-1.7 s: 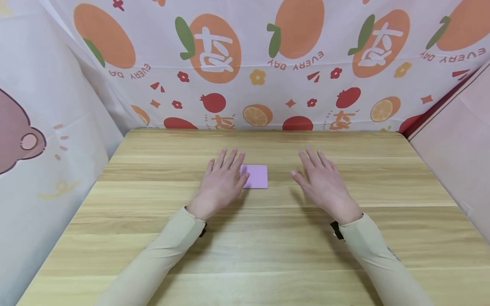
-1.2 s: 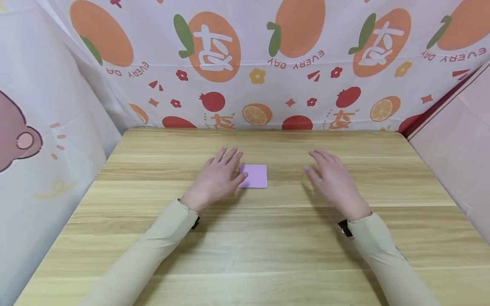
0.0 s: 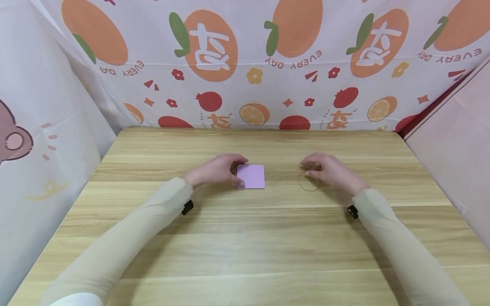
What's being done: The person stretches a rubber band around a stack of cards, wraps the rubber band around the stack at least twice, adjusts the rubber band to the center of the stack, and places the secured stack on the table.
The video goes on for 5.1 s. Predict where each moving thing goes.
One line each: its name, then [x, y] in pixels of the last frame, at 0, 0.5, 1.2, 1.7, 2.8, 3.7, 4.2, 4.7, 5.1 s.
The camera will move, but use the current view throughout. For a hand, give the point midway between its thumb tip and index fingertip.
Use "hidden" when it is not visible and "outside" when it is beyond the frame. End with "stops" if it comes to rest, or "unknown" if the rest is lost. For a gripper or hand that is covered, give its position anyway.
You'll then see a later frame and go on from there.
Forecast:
stack of pink square cards: [250, 177] [252, 177] [252, 176] [252, 177] [255, 175] [253, 167] stops
thin tan rubber band: [309, 181] [309, 181] [309, 180] [308, 182] [307, 182] [301, 165] [289, 165] [273, 163] [272, 165]
left hand: [233, 174] [234, 176] [232, 177] [234, 179] [235, 169] [231, 159] [231, 155] [234, 155] [234, 157]
right hand: [291, 171] [293, 170] [294, 173] [296, 175] [293, 172] [286, 156] [274, 158] [258, 165] [257, 166]

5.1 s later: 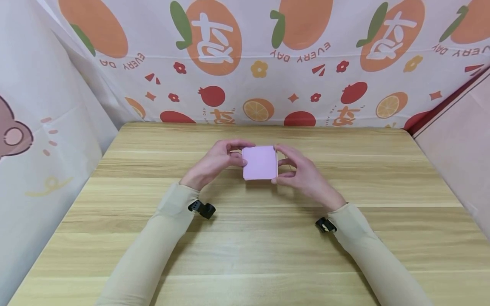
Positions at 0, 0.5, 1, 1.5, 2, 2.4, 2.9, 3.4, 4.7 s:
stack of pink square cards: [260, 162] [265, 162] [266, 163] [267, 161] [268, 161] [268, 162] [271, 164] [270, 161] [252, 141]
thin tan rubber band: [276, 163] [279, 164] [280, 164] [282, 163] [283, 162] [284, 161] [283, 163] [282, 161] [268, 148]
left hand: [237, 155] [241, 154] [243, 158] [243, 156] [245, 161] [245, 161] [248, 164] [247, 161] [229, 145]

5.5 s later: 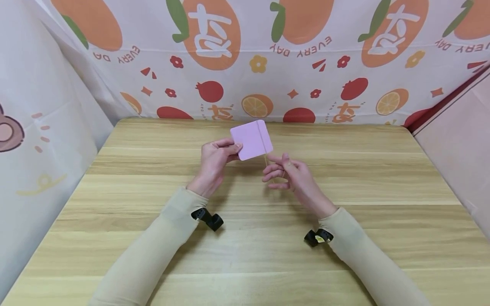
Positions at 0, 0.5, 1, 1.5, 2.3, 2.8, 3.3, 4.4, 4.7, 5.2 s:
stack of pink square cards: [252, 140] [265, 152] [269, 163] [272, 163] [256, 150] [254, 150] [254, 151] [273, 162] stops
thin tan rubber band: [265, 150] [275, 156] [285, 168] [283, 167] [266, 151] [266, 150] [264, 151] [283, 164] stops
left hand: [229, 142] [241, 151] [244, 162] [247, 160] [232, 148] [231, 148] [231, 149] [247, 161] stops
right hand: [260, 156] [269, 155] [268, 155] [267, 158] [259, 158] [260, 157] [267, 152] [275, 147] stops

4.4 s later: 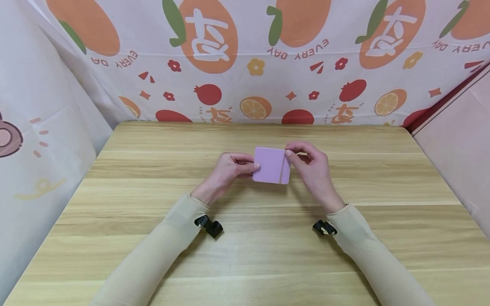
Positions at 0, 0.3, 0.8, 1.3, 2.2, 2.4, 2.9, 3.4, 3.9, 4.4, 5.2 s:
stack of pink square cards: [272, 165] [273, 165] [274, 167] [275, 168] [262, 154] [262, 154] [264, 156] [264, 156] [266, 155] [267, 160] [275, 169]
thin tan rubber band: [283, 167] [284, 166] [285, 169] [285, 169] [271, 154] [270, 153] [272, 155] [271, 155] [272, 155] [273, 159] [280, 170]
left hand: [247, 164] [248, 163] [250, 164] [250, 163] [236, 152] [236, 152] [238, 154] [238, 154] [239, 155] [241, 158] [250, 166]
right hand: [274, 150] [276, 149] [275, 151] [274, 149] [264, 166] [262, 170] [258, 172] [258, 172] [257, 174] [261, 164] [272, 154]

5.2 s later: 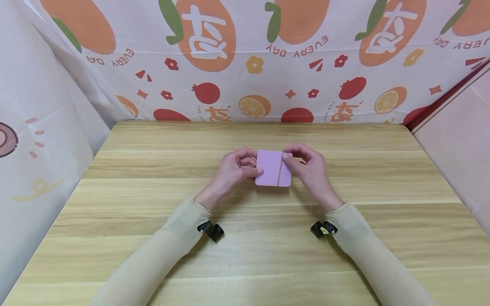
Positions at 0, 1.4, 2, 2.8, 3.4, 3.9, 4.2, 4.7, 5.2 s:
stack of pink square cards: [274, 168] [271, 162] [265, 155] [266, 155] [269, 156] [267, 157] [270, 161] [275, 170] [276, 174]
thin tan rubber band: [279, 169] [275, 162] [269, 154] [269, 154] [271, 155] [270, 157] [272, 161] [278, 171] [277, 174]
left hand: [248, 166] [245, 160] [239, 154] [239, 156] [242, 157] [241, 155] [243, 159] [250, 165] [251, 168]
right hand: [271, 153] [266, 157] [258, 170] [258, 172] [256, 176] [258, 174] [263, 161] [271, 153] [269, 156]

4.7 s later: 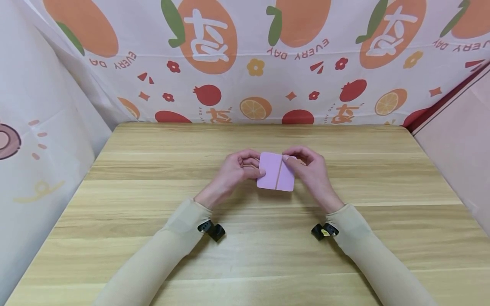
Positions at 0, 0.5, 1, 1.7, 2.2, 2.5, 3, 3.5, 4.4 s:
stack of pink square cards: [276, 172] [277, 175] [279, 179] [268, 164] [271, 165] [271, 167] [269, 170] stops
thin tan rubber band: [279, 173] [278, 175] [280, 180] [269, 164] [273, 165] [272, 167] [270, 170] stops
left hand: [251, 167] [252, 170] [255, 173] [242, 161] [249, 162] [250, 174] [251, 175] [249, 174] [244, 174]
right hand: [272, 155] [270, 158] [269, 160] [266, 162] [266, 171] [266, 173] [261, 175] stops

